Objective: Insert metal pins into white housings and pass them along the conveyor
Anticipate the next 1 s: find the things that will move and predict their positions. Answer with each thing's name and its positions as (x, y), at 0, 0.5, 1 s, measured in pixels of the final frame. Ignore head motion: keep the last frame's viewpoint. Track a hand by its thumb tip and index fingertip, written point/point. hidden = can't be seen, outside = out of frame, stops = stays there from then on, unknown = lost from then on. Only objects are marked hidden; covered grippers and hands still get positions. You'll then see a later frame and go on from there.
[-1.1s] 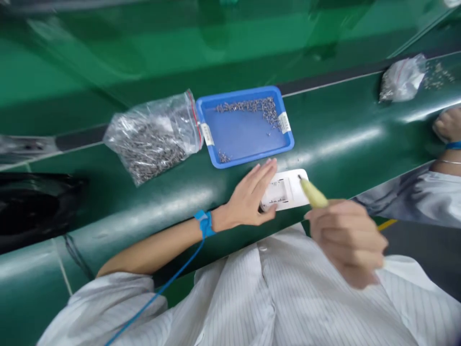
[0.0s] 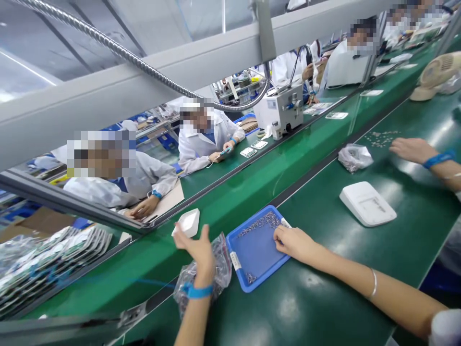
left hand: (209, 223)/(182, 222) (280, 289)/(282, 286) (289, 301)/(296, 297)
right hand: (278, 242)/(276, 242) (280, 288)/(279, 288) (298, 299)/(298, 299)

